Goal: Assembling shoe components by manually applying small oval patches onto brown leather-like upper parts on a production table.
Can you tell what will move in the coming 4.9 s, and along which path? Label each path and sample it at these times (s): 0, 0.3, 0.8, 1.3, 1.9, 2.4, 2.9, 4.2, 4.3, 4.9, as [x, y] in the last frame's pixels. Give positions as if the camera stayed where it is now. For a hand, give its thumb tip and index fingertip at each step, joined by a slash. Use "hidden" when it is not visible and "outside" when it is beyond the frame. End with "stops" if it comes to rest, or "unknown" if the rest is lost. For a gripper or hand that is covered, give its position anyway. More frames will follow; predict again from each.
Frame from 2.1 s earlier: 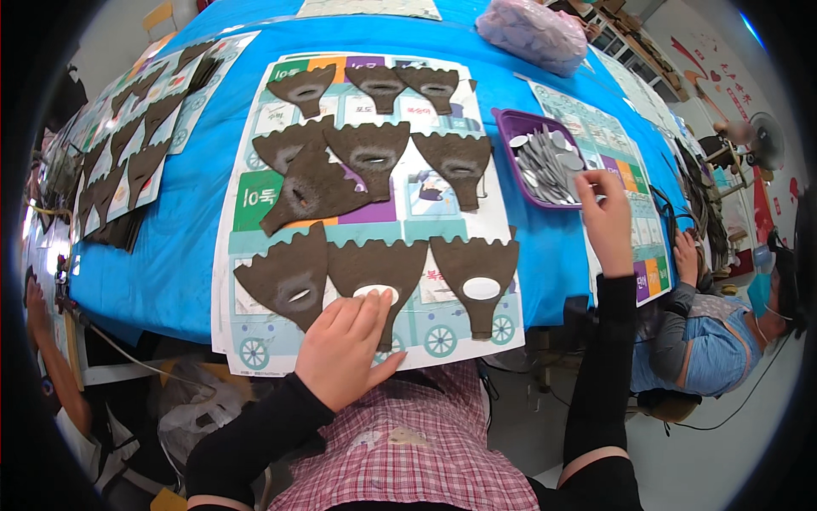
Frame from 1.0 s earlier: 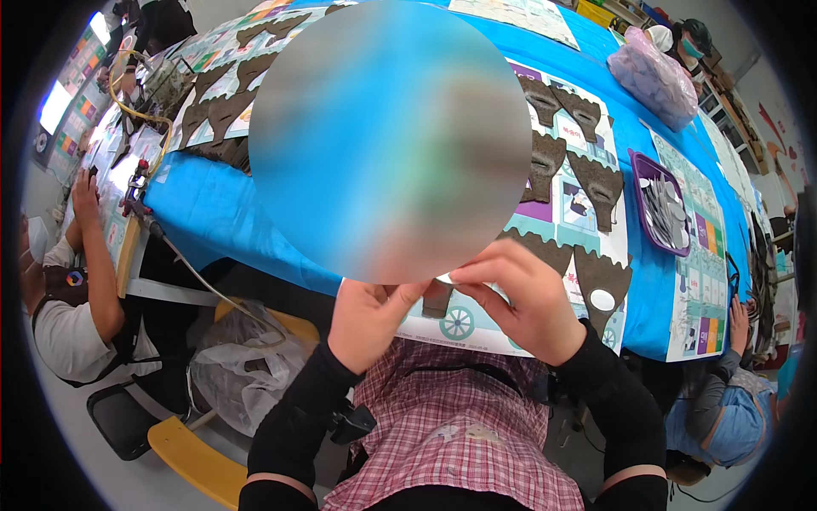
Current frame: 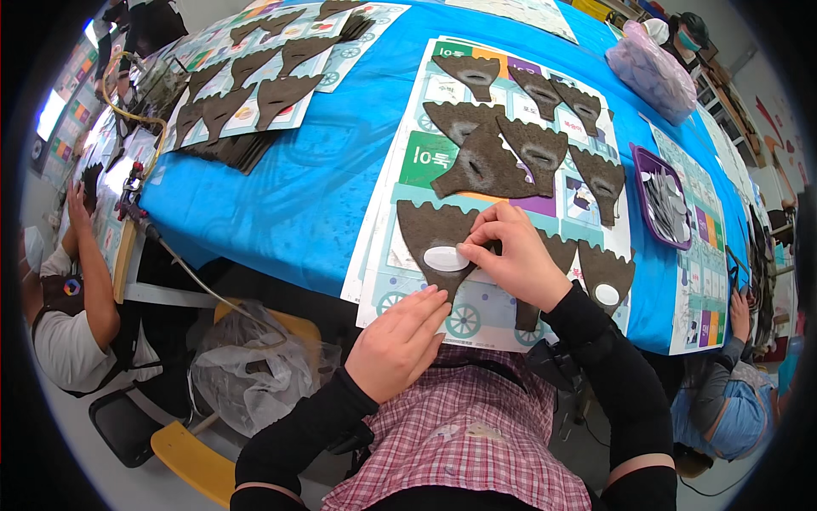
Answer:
brown scalloped shoe upper: [481, 167] [481, 167] [481, 167] [481, 167] [481, 167] [481, 167] [478, 162] [470, 275] [469, 278] [468, 294]
white oval patch: hidden hidden hidden hidden hidden [527, 120] [473, 187] [571, 218] [551, 237] [481, 308]
left hand: [435, 337]/[447, 306] [435, 335]/[447, 306] [435, 334]/[448, 307] [453, 321]/[455, 259] [446, 292]/[460, 260] [517, 125]/[518, 141] [445, 180]/[447, 162] [431, 340]/[469, 309] [430, 343]/[468, 312] [435, 358]/[460, 336]
right hand: [465, 252]/[476, 250] [464, 251]/[472, 253] [464, 253]/[474, 254] [474, 251]/[478, 240] [658, 174]/[657, 170] [534, 126]/[522, 118] [486, 213]/[484, 194] [597, 217]/[587, 217] [576, 236]/[569, 236] [502, 305]/[509, 301]

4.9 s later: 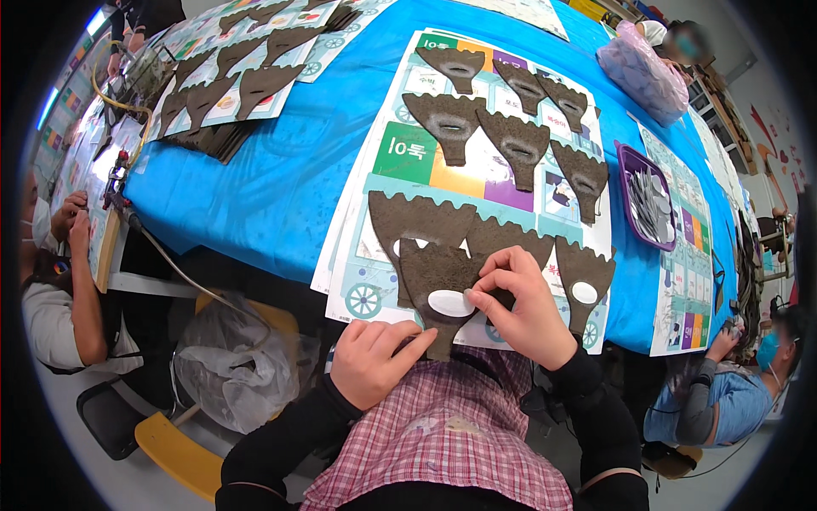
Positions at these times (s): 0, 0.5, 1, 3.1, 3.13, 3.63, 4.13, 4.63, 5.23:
brown scalloped shoe upper: [440, 287] [439, 290] [439, 289] [467, 184] [474, 181] [494, 155] stops
white oval patch: [451, 303] [446, 306] [447, 306] [474, 197] [474, 196] [490, 173] stops
brown scalloped shoe upper: [447, 123] [447, 123] [447, 123] [443, 123] [443, 122] [448, 103] [448, 103] [452, 94] [442, 100]
left hand: [406, 352]/[430, 330] [406, 351]/[429, 332] [407, 349]/[428, 331] [415, 187]/[422, 170] [414, 189]/[420, 173] [409, 163]/[406, 153] [440, 164]/[421, 162] [433, 157]/[450, 97] [410, 153]/[427, 125]
right hand: [475, 300]/[482, 296] [469, 302]/[479, 299] [468, 300]/[479, 300] [493, 226]/[496, 216] [493, 226]/[496, 216] [496, 260]/[493, 209] [501, 228]/[517, 177] [654, 210]/[654, 206] [647, 213]/[656, 221]

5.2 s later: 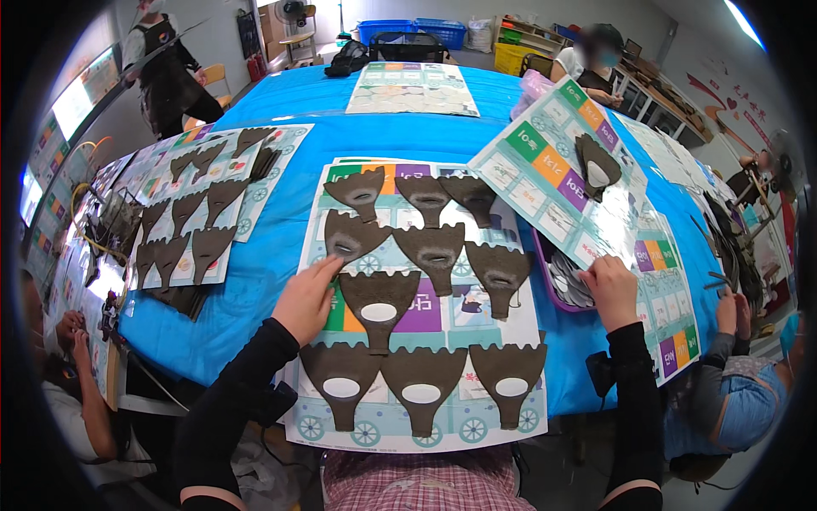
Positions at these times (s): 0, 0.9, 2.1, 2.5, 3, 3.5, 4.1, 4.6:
white oval patch: hidden [348, 242] [359, 252] [362, 252] [351, 252] stops
white oval patch: hidden hidden hidden hidden [562, 277] [475, 241] [433, 256] [439, 254]
left hand: [333, 295]/[341, 267] [323, 258]/[320, 245] [333, 290]/[342, 264] [350, 274]/[359, 255] [356, 282]/[355, 253] [432, 324]/[443, 286] [434, 336]/[441, 287] [438, 298]/[438, 260]
right hand: [583, 273]/[595, 276] [361, 235]/[364, 239] [367, 246]/[378, 245] [389, 191]/[404, 187] [567, 275]/[573, 270] [496, 233]/[492, 234] [447, 251]/[457, 254] [447, 252]/[457, 252]

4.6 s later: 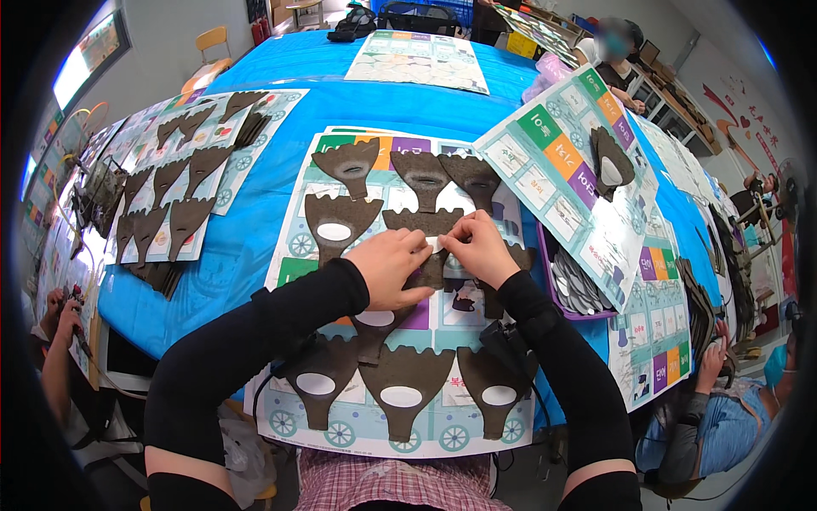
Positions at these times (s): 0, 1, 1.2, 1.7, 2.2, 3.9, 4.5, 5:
white oval patch: hidden hidden [558, 256] [479, 276] [476, 276] [492, 278] [499, 279] [499, 279]
left hand: [427, 292]/[431, 248] [440, 333]/[445, 285] [482, 359]/[489, 307] [483, 326]/[480, 300] [455, 372]/[473, 338] unknown
right hand: [442, 240]/[452, 241] [592, 274]/[597, 274] [572, 256]/[573, 254] [515, 266]/[511, 265] [483, 287]/[489, 272] [506, 273]/[509, 270] [510, 245]/[523, 241] [434, 257]/[439, 248]

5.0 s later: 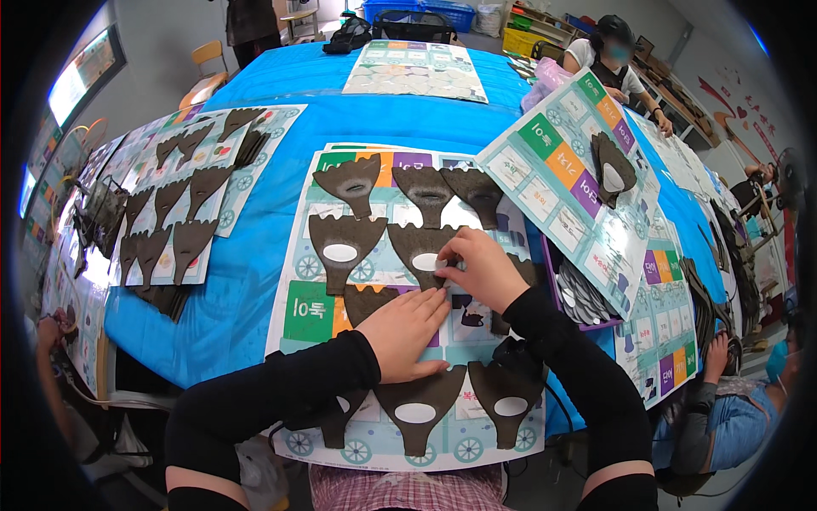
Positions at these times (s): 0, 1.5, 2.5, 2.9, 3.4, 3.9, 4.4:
white oval patch: hidden [572, 275] [570, 215] [349, 185] [355, 183] [363, 189] [361, 190]
left hand: [445, 364]/[444, 301] [414, 251]/[401, 245] [323, 265]/[329, 257] [346, 172]/[364, 175] [338, 209]/[336, 194] [343, 230]/[339, 197] [351, 224]/[348, 190]
right hand: [442, 272]/[447, 262] [575, 282]/[574, 269] [591, 215]/[583, 219] [368, 174]/[369, 181] [366, 172]/[374, 175] [373, 182]/[382, 187] [372, 186]/[381, 191]

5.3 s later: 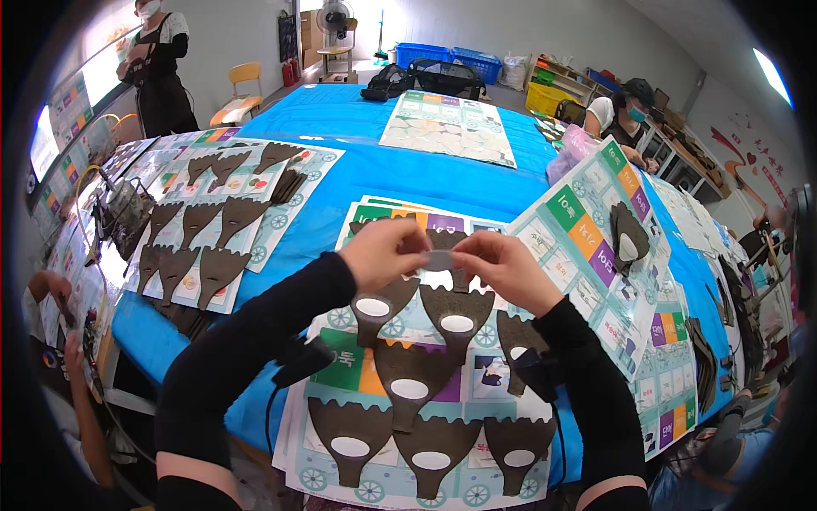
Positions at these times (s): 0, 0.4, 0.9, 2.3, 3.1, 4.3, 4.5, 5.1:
white oval patch: [437, 261] [474, 246] [462, 252] stops
white oval patch: hidden hidden hidden hidden [528, 231] [513, 279] [510, 268] [507, 265]
left hand: [414, 269]/[413, 261] [458, 248]/[458, 241] [452, 310]/[455, 281] [436, 299]/[435, 271] [489, 318]/[493, 289] [506, 326]/[505, 292] [509, 333]/[506, 291] [511, 329]/[498, 288]
right hand: [468, 254]/[465, 256] [489, 243]/[485, 245] [469, 246]/[475, 253] [480, 252]/[479, 246] [556, 232]/[530, 236] [529, 285]/[523, 291] [521, 272]/[517, 279] [518, 266]/[517, 277]

